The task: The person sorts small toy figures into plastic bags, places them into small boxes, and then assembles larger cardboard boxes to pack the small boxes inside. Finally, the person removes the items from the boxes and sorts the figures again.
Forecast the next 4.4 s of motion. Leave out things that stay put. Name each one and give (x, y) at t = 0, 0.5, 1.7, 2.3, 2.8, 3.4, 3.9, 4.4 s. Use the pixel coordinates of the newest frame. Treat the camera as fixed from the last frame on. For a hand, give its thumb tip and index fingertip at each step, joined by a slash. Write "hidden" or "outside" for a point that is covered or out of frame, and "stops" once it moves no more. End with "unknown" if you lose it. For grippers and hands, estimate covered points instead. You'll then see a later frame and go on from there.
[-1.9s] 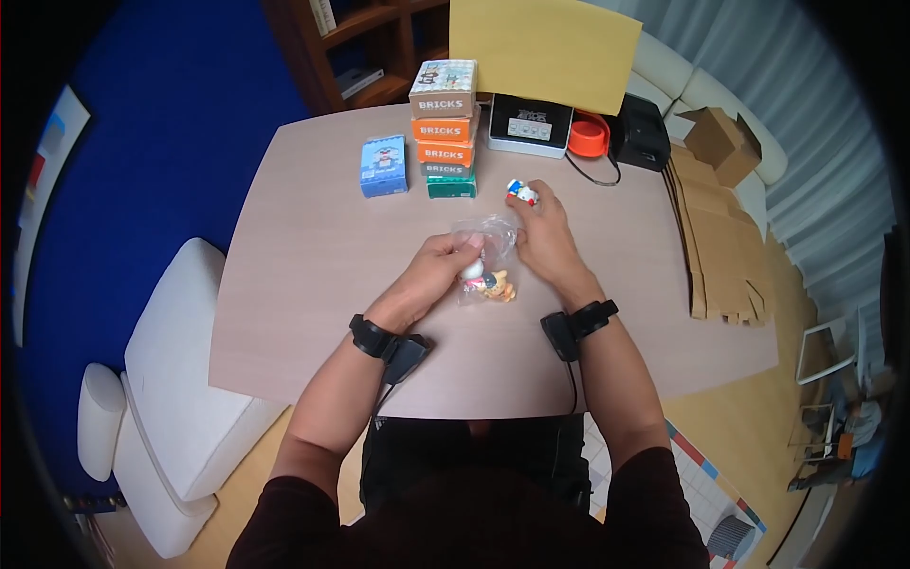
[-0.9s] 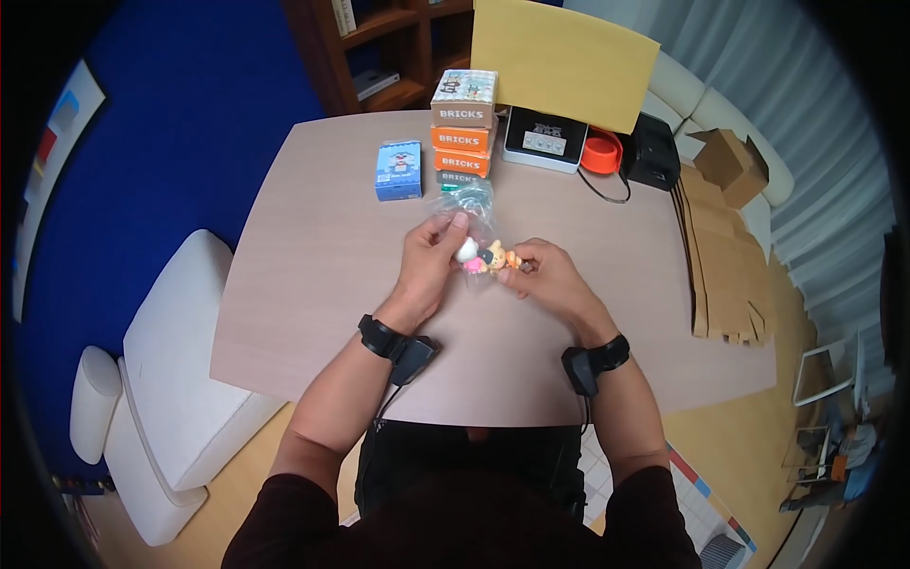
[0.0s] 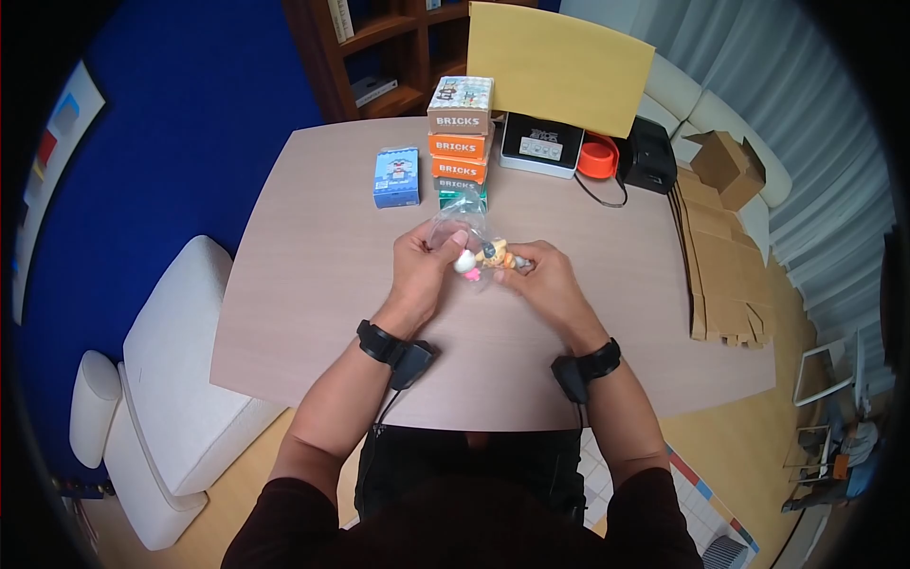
white cat figure in blue outfit: (522, 263) (547, 227) (515, 263) (513, 281) (508, 284) (511, 282) (511, 284) (501, 267)
clear plastic bag with toy figures: (473, 245) (491, 295) (495, 307) (503, 311) (500, 302) (511, 285) (508, 288) (494, 280)
left hand: (461, 233)/(467, 228) (502, 291)/(503, 266) (512, 291)/(515, 264) (501, 261)/(520, 276) (492, 249)/(517, 239) (511, 278)/(518, 268) (512, 276)/(518, 277) (498, 287)/(490, 237)
right hand: (501, 268)/(503, 253) (559, 233)/(556, 211) (518, 264)/(520, 245) (513, 268)/(513, 257) (519, 274)/(513, 258) (537, 258)/(525, 234) (554, 248)/(540, 230) (518, 277)/(499, 252)

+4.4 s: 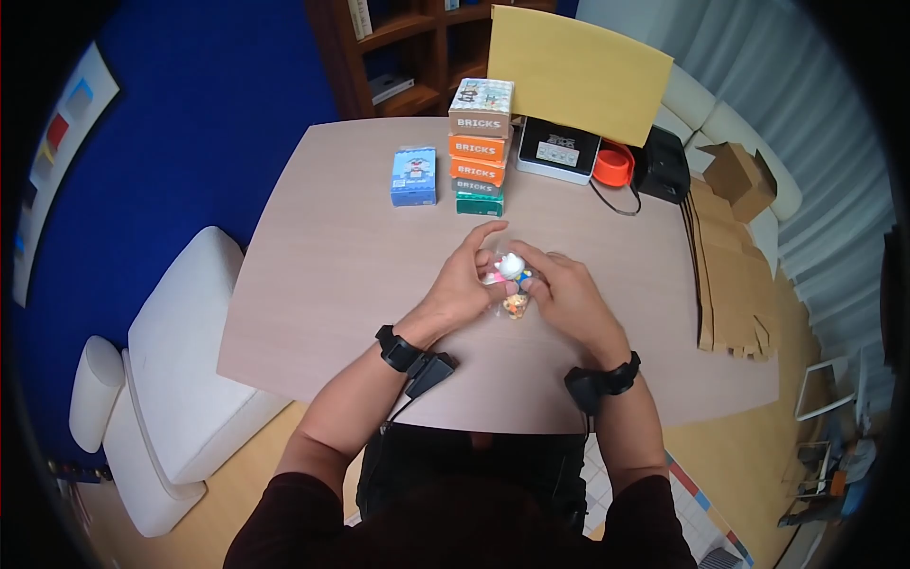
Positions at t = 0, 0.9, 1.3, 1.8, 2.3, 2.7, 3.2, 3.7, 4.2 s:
white cat figure in blue outfit: (516, 270) (549, 253) (546, 254) (543, 255) (539, 260) (510, 299) (544, 290) (543, 288) (590, 229)
clear plastic bag with toy figures: (509, 283) (529, 269) (527, 270) (526, 272) (523, 279) (506, 323) (542, 314) (538, 313) (560, 232)
small blue toy box: (414, 175) (419, 174) (416, 170) (414, 169) (418, 257) (466, 277) (497, 243) (479, 237) (505, 261)
left hand: (512, 290)/(507, 240) (441, 193)/(413, 168) (434, 196)/(398, 174) (441, 189)/(432, 170) (399, 280)/(428, 228) (446, 308)/(480, 253) (490, 271)/(503, 196) (475, 265)/(483, 190) (489, 285)/(530, 224)
right hand: (533, 281)/(516, 256) (536, 267)/(533, 252) (535, 270)/(532, 257) (534, 271)/(531, 261) (532, 278)/(527, 263) (515, 325)/(489, 279) (553, 314)/(527, 257) (548, 310)/(532, 246) (573, 234)/(580, 213)

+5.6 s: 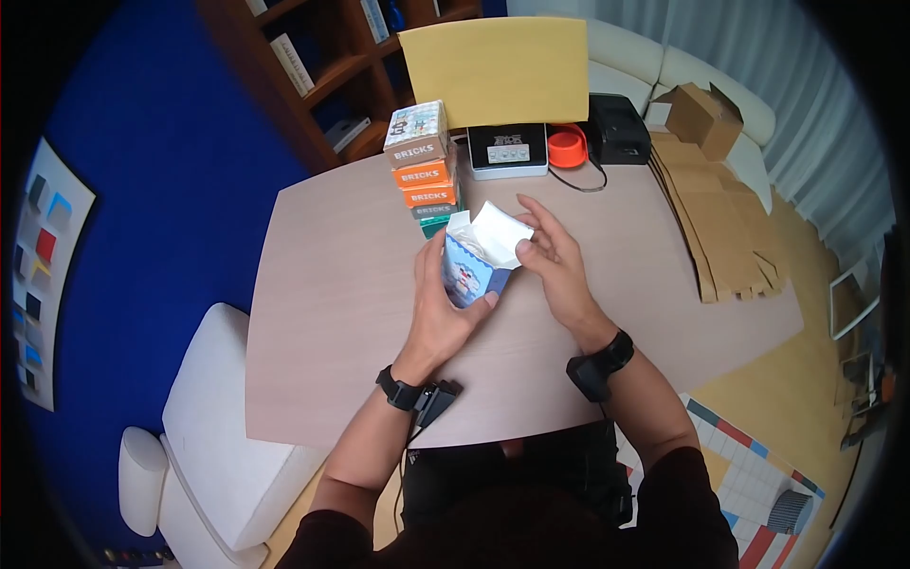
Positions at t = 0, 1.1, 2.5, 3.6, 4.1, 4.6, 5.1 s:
small blue toy box: (473, 270) (480, 270) (415, 108) (402, 116) stops
brown cardboard box: (718, 220) (718, 220) (718, 220) (726, 191) (529, 115) (308, 302) (306, 303)
left hand: (485, 298)/(444, 227) (497, 303)/(463, 226) (442, 93)/(399, 85) (418, 292)/(417, 261) (423, 415)/(356, 371) (420, 388)/(290, 349) (395, 390)/(274, 331)
right hand: (515, 243)/(518, 201) (504, 258)/(497, 234) (538, 229)/(546, 204) (756, 243)/(757, 242) (747, 238)/(731, 158) (314, 401)/(290, 327) (361, 399)/(322, 345)

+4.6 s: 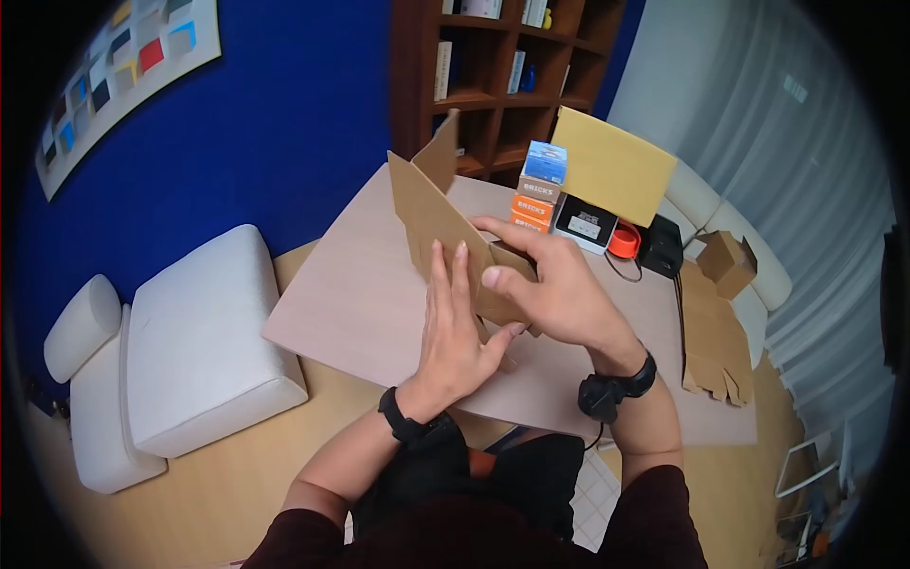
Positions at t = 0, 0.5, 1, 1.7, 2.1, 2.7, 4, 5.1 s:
brown cardboard box: (458, 235) (451, 236) (460, 243) (484, 266) (476, 278) (451, 277) (454, 239) (442, 230)
left hand: (511, 329)/(456, 247) (501, 319)/(442, 233) (506, 314)/(447, 236) (458, 300)/(460, 263) (424, 321)/(447, 251) (410, 325)/(411, 264) (438, 261)/(384, 226) (363, 259)/(386, 251)
right hand: (492, 275)/(482, 230) (489, 306)/(475, 260) (497, 282)/(496, 273) (544, 253)/(539, 236) (526, 273)/(513, 251) (508, 292)/(501, 240) (499, 240)/(504, 213) (531, 236)/(522, 203)

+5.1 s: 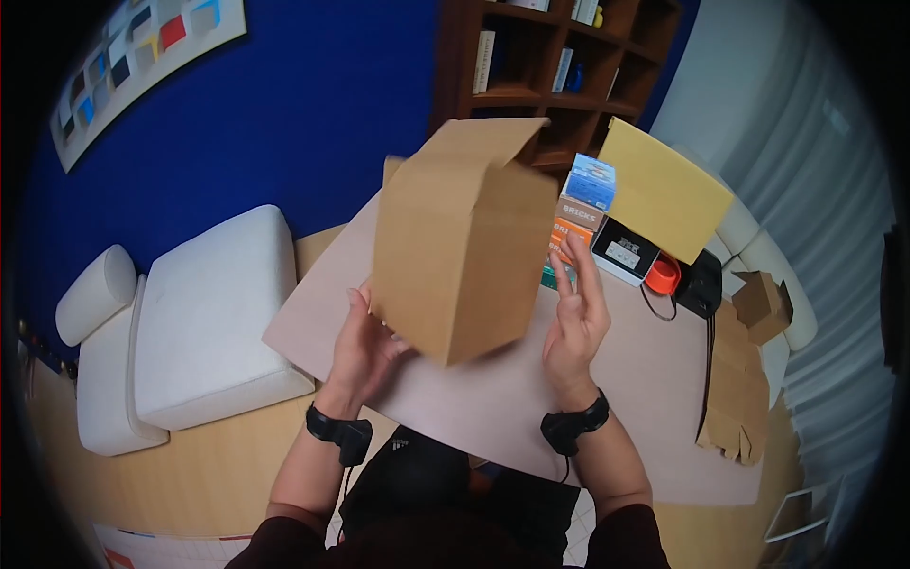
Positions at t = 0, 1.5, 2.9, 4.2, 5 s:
small blue toy box: (590, 182) (496, 235) (472, 295) hidden hidden
brown cardboard box: (462, 256) (447, 298) (450, 284) (456, 287) (440, 185)
left hand: (365, 289)/(396, 273) (427, 352)/(420, 301) (401, 226)/(402, 226) (446, 322)/(477, 282) (430, 194)/(461, 164)
right hand: (565, 290)/(559, 241) (504, 261)/(513, 208) (514, 273)/(516, 243) (510, 347)/(530, 279) (731, 385)/(747, 367)

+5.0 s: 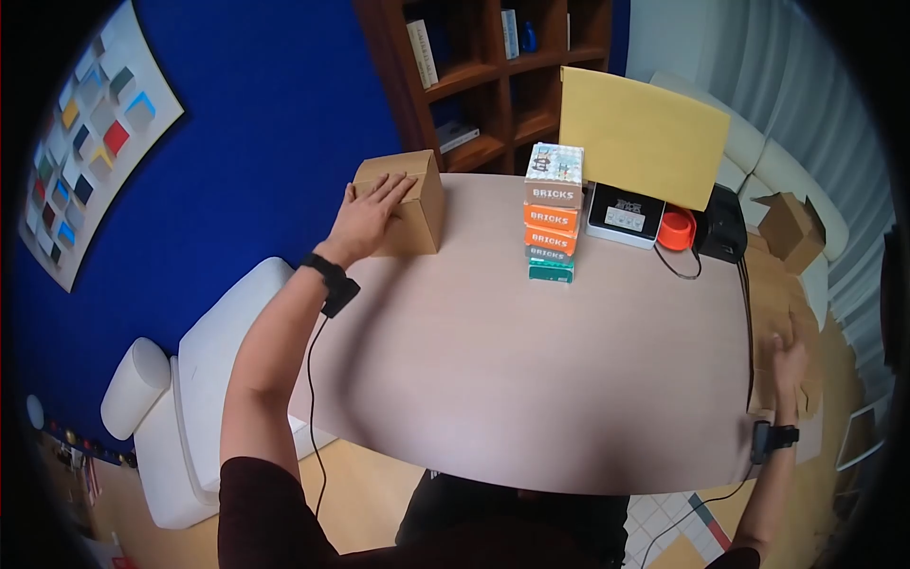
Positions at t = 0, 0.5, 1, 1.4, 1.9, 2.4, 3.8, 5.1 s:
brown cardboard box: (401, 203) (399, 177) (392, 178) stops
brown cardboard box: (781, 324) (780, 335) (781, 332) (792, 342) (691, 178) (400, 291) (503, 235) (432, 291)
left hand: (391, 219)/(411, 177) (384, 189)/(404, 157) (413, 242)/(405, 203) (451, 269)/(448, 233) (476, 291)/(482, 217) (275, 321)/(255, 279) (556, 396)/(463, 297) (400, 360)/(354, 293)
right hand: (776, 338)/(789, 313) (800, 359)/(818, 356) (812, 371)/(828, 370) (840, 372)/(838, 372) (870, 288)/(867, 258) (509, 310)/(534, 184) (562, 251)/(583, 212) (504, 280)/(492, 248)

